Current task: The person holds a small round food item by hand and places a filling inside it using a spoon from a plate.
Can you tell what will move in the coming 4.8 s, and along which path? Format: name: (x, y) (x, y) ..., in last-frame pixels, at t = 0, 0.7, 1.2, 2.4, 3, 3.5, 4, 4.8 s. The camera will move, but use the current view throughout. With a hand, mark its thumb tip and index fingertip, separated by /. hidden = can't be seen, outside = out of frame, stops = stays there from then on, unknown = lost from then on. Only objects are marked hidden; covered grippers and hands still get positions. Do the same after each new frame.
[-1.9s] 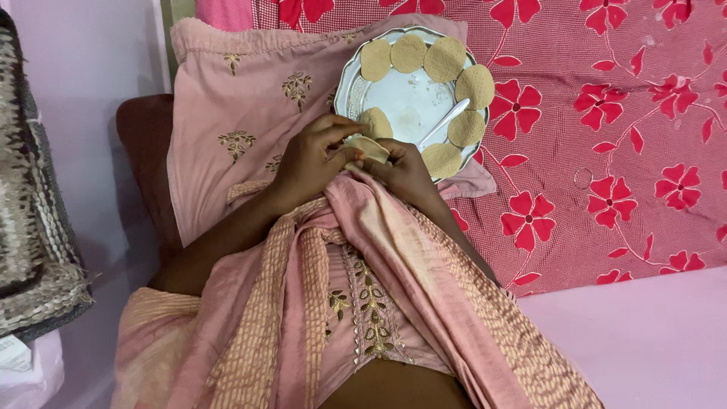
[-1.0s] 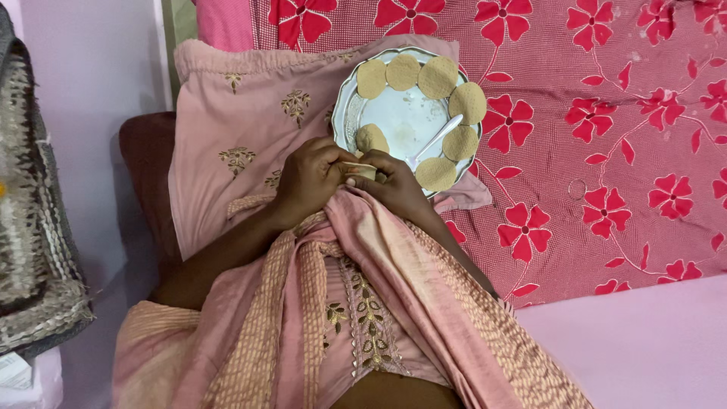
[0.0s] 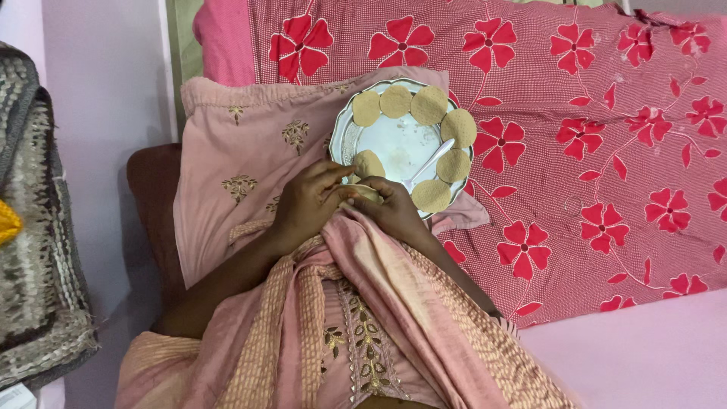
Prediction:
round tan dough disc: (361, 193) (362, 195) (360, 192) (360, 190) (360, 190) (360, 184) (358, 182) (357, 177)
left hand: (350, 193)/(352, 171) (348, 193)/(354, 182) (349, 192)/(352, 168) (344, 191)/(351, 177) (348, 189)/(346, 181) (349, 189)/(351, 170) (354, 191)/(347, 154) (345, 183)/(348, 151)

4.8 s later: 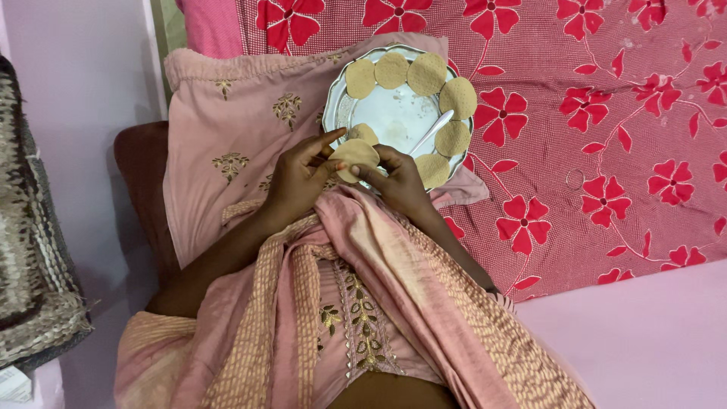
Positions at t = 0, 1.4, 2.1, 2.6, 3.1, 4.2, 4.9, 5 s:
left hand: (342, 164)/(344, 130) (345, 168)/(348, 135) (348, 169)/(347, 164) (352, 173)/(348, 158) (354, 172)/(352, 150) (346, 168)/(347, 142) (338, 158)/(350, 145) (339, 162)/(348, 128)
right hand: (356, 171)/(355, 161) (359, 172)/(360, 159) (360, 170)/(358, 163) (366, 165)/(368, 156) (365, 162)/(368, 150) (366, 161)/(363, 154) (360, 167)/(357, 161) (361, 166)/(358, 160)

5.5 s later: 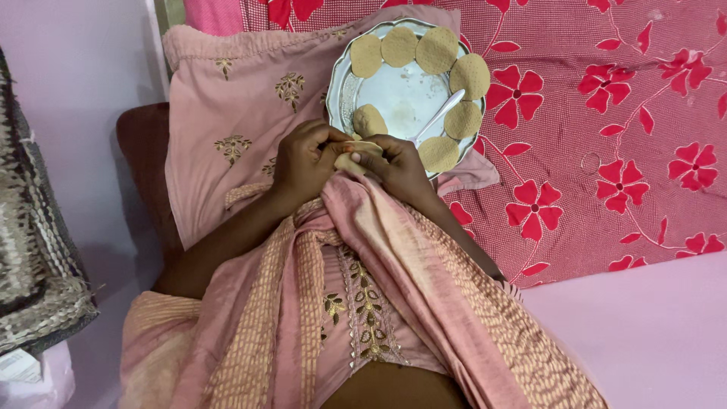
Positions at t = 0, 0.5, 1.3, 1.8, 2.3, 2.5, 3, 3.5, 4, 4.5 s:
round tan dough disc: (359, 156) (362, 156) (361, 153) (363, 154) (363, 154) (362, 150) (359, 148) stops
left hand: (341, 144)/(342, 140) (349, 141)/(352, 134) (354, 140)/(354, 134) (357, 148)/(355, 143) (362, 147)/(360, 137) (356, 138)/(354, 133) (350, 136)/(349, 131) (352, 138)/(352, 119) (345, 129)/(351, 119) (347, 130)/(346, 127)

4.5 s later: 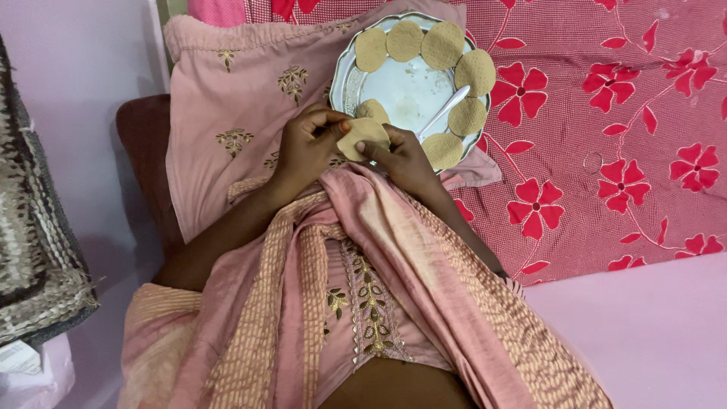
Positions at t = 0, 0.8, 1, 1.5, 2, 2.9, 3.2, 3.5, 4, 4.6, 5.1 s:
round tan dough disc: (363, 139) (365, 135) (367, 140) (365, 138) (366, 143) (366, 141) (364, 147) (363, 142) (326, 117) (316, 88) (346, 116)
left hand: (351, 125)/(350, 123) (344, 121)/(350, 112) (356, 136)/(355, 124) (349, 128)/(351, 122) (352, 135)/(353, 107) (351, 129)/(358, 120) (356, 137)/(356, 132) (349, 128)/(353, 121) (312, 113)/(304, 77) (423, 211)/(426, 194) (357, 116)/(339, 55)
right hand: (361, 146)/(356, 141) (359, 150)/(354, 140) (362, 156)/(352, 143) (360, 148)/(353, 137) (359, 153)/(353, 143) (362, 156)/(355, 146) (360, 160)/(351, 148) (360, 158)/(353, 146) (334, 136)/(327, 123) (339, 90)/(339, 80) (358, 126)/(352, 109)

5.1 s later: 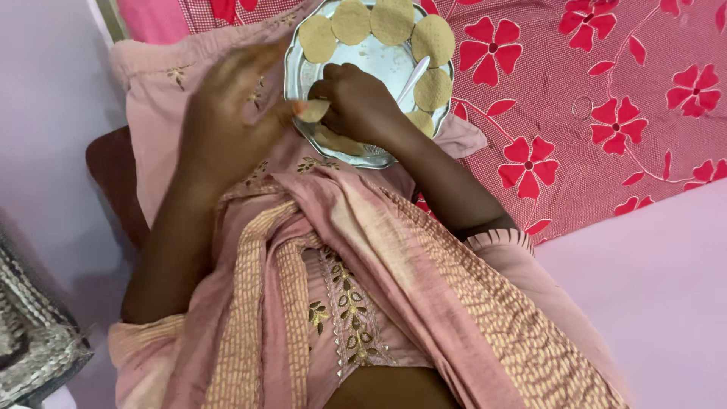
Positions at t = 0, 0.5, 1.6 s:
round tan dough disc: (311, 110) (346, 119) (334, 127)
left hand: (310, 111)/(277, 50) (327, 115)/(333, 103) (319, 117)/(320, 119)
right hand: (326, 118)/(317, 101) (347, 122)/(344, 116) (348, 111)/(339, 124)

